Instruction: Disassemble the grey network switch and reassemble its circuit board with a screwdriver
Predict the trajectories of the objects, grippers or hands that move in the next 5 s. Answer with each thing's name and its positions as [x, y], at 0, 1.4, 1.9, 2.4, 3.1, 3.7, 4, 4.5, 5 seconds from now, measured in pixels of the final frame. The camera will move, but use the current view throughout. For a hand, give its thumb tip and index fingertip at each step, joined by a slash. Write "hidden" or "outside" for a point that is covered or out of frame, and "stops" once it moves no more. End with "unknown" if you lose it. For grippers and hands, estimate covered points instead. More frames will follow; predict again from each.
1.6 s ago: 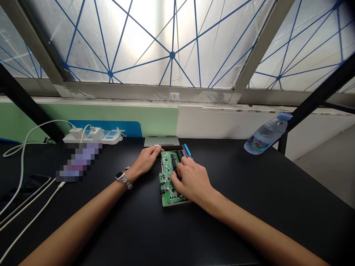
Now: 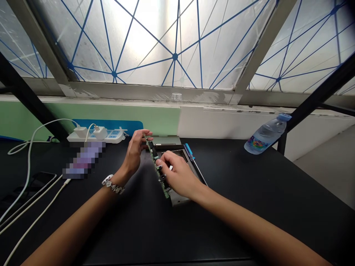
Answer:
green circuit board: [159, 167] [179, 163] [187, 155] [180, 168] [179, 167] [171, 162] [166, 163] [177, 174] [183, 179]
left hand: [139, 130]/[150, 133] [162, 157]/[157, 135] [165, 163]/[164, 164] [165, 159]/[156, 172] [169, 161]/[165, 170] [166, 160]/[166, 164] [167, 163]/[166, 168] [180, 176]/[171, 182] [179, 181]/[178, 154]
right hand: [158, 161]/[165, 170] [190, 164]/[182, 158] [202, 154]/[189, 163] [187, 172]/[187, 174] [188, 170]/[191, 181] [187, 167]/[186, 161] [180, 179]/[181, 179] [177, 182]/[184, 186] [182, 180]/[189, 187]

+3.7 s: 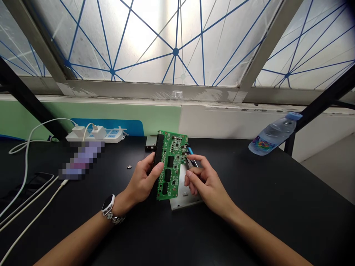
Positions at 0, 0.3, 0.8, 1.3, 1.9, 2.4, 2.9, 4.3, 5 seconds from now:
green circuit board: [170, 164] [165, 165] [176, 178] [182, 183] [174, 176] [170, 164] [174, 164] [178, 165] [176, 163]
left hand: [164, 162]/[165, 166] [166, 166]/[165, 170] [179, 180]/[170, 186] [178, 185]/[177, 157] [167, 171]/[163, 162] [163, 163]/[155, 154] [164, 168]/[160, 163] [163, 171]/[160, 169] [143, 161]/[154, 135]
right hand: [187, 169]/[186, 163] [180, 182]/[180, 182] [176, 186]/[183, 190] [182, 185]/[189, 191] [196, 166]/[188, 174] [192, 172]/[188, 164] [199, 165]/[195, 164] [210, 158]/[205, 160] [208, 161]/[207, 167]

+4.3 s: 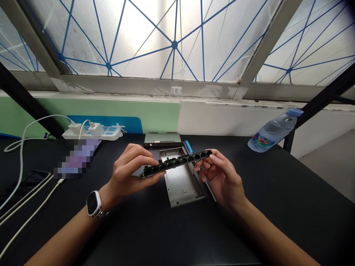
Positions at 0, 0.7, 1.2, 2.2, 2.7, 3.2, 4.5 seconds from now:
green circuit board: [176, 163] [174, 160] [169, 170] [169, 159] [172, 166] [166, 169] [173, 161]
left hand: [161, 169]/[157, 166] [140, 158]/[152, 132] unknown
right hand: [209, 155]/[204, 157] [207, 158]/[206, 164] [196, 182]/[206, 186] [185, 169]/[188, 179] [180, 190]/[186, 199] [178, 201]/[178, 198] [183, 173]/[187, 180]

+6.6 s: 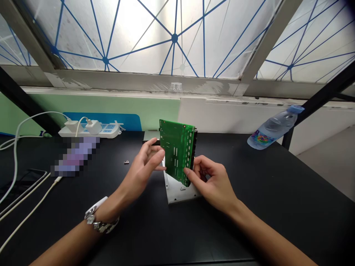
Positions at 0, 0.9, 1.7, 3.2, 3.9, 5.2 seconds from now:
green circuit board: [178, 151] [171, 164] [180, 167] [179, 163] [185, 164] [181, 161]
left hand: [164, 149]/[159, 138] [150, 140]/[161, 147] [173, 168]/[176, 162] [170, 185]/[179, 163] [176, 187]/[182, 168] [173, 173]/[177, 163]
right hand: [185, 170]/[193, 173] [191, 164]/[188, 152] [186, 169]/[184, 149] [190, 166]/[188, 147] [188, 166]/[198, 152] [185, 189]/[192, 142]

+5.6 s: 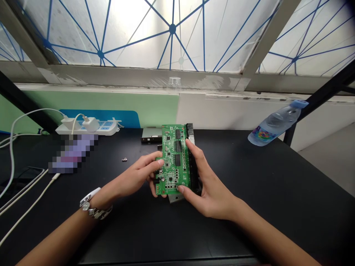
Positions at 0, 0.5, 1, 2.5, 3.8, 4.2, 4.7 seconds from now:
green circuit board: [177, 159] [172, 161] [163, 166] [154, 159] stops
left hand: [167, 161]/[175, 159] [166, 155]/[172, 158] [163, 141]/[166, 144] [160, 147]/[157, 140] [158, 142]/[153, 137] [159, 143]/[154, 139] [159, 145]/[156, 140]
right hand: [182, 187]/[187, 140] [178, 185]/[172, 153] [176, 187]/[169, 156] [181, 192]/[170, 161] [182, 186]/[178, 189] [178, 189]/[178, 192] [181, 190]/[178, 194]

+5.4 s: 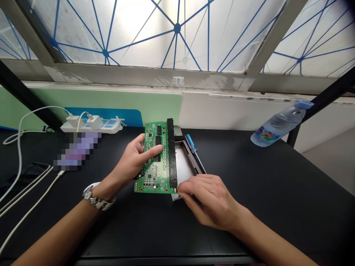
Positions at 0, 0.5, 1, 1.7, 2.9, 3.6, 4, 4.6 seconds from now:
green circuit board: [157, 158] [156, 157] [159, 155] [187, 160] [167, 152] [170, 161] [172, 156] [174, 157]
left hand: [165, 145]/[160, 139] [164, 143]/[158, 137] [166, 145]/[159, 137] [174, 173]/[186, 152] [164, 149]/[171, 140] [167, 155]/[176, 143] [163, 150]/[175, 140] [174, 160]/[178, 143]
right hand: [184, 193]/[179, 197] [185, 192]/[181, 198] [185, 185]/[186, 183] [187, 165]/[184, 151] [185, 185]/[183, 148] [174, 211]/[175, 160] [182, 202]/[180, 155] [179, 202]/[180, 156]

